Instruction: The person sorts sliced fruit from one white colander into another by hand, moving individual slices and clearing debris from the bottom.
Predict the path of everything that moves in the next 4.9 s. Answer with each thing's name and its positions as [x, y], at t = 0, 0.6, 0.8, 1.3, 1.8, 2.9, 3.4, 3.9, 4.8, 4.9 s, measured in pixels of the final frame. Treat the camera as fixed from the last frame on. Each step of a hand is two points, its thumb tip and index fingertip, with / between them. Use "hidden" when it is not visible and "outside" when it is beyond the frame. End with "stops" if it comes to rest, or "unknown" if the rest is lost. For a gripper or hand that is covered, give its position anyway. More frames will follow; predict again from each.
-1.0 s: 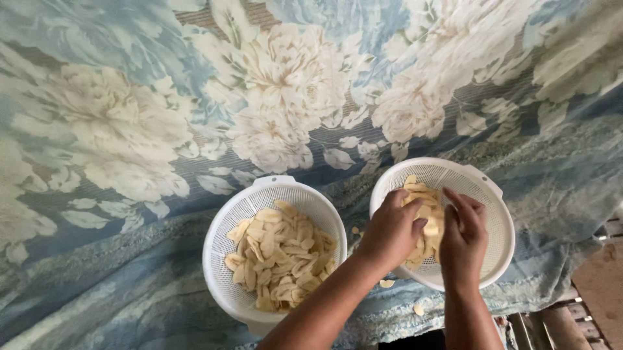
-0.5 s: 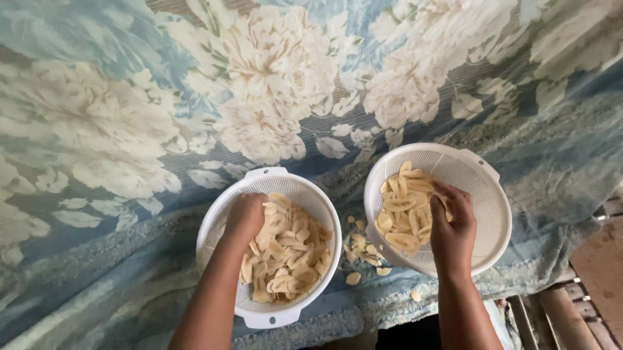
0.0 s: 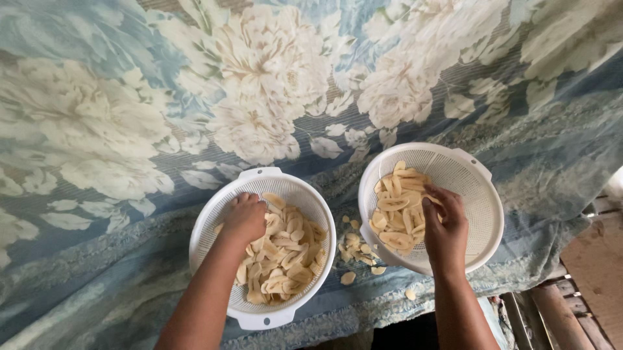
handful of banana slices: hidden [260, 224] [262, 224] [251, 212] [293, 198] [347, 228] [348, 227] [338, 211] [325, 204] [325, 200]
long banana slice: hidden hidden hidden hidden hidden [365, 226] [366, 224] [425, 208] hidden hidden
pale oval banana slice: hidden hidden hidden hidden hidden hidden hidden hidden [361, 196] [382, 187]
left hand: [263, 221]/[263, 209] [250, 235]/[257, 215] [253, 236]/[256, 212] [247, 221]/[242, 203] [295, 207]/[294, 194] [344, 234]/[348, 216] [345, 230]/[350, 212] [337, 213]/[339, 199] [317, 202]/[322, 192] [313, 200]/[320, 189]
right hand: [426, 200]/[426, 188] [403, 211]/[401, 198] [402, 211]/[400, 198] [369, 216]/[367, 204] [313, 227]/[311, 208] [383, 228]/[371, 214] [385, 225]/[375, 216] [407, 200]/[407, 190] [379, 203]/[374, 192] [396, 197]/[391, 187]

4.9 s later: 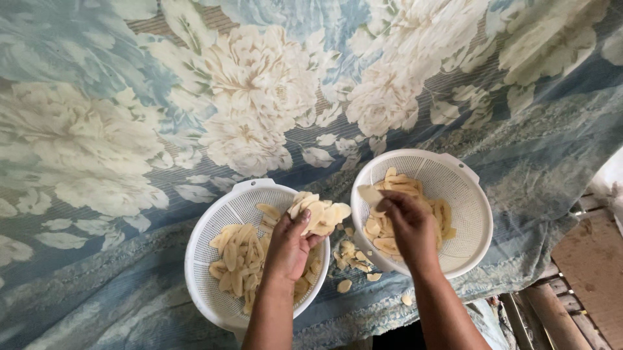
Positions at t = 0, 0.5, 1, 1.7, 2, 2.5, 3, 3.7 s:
pale oval banana slice: [371, 196] [392, 213] [400, 216] [400, 216] [400, 216] [400, 216] [400, 216] hidden
thin banana slice: hidden hidden hidden hidden [344, 216] [363, 206] hidden hidden
left hand: [306, 213]/[312, 202] [305, 216]/[310, 198] [299, 214]/[320, 204] [321, 217]/[322, 203] [320, 222]/[320, 207] [328, 223]/[320, 206] [328, 224]/[320, 205] [321, 218]/[317, 204]
right hand: [386, 206]/[380, 196] [381, 210]/[378, 197] [331, 242]/[324, 227] [338, 230]/[335, 216] [349, 218]/[347, 211] [371, 207]/[367, 196] [344, 231]/[336, 219] [364, 217]/[361, 206]

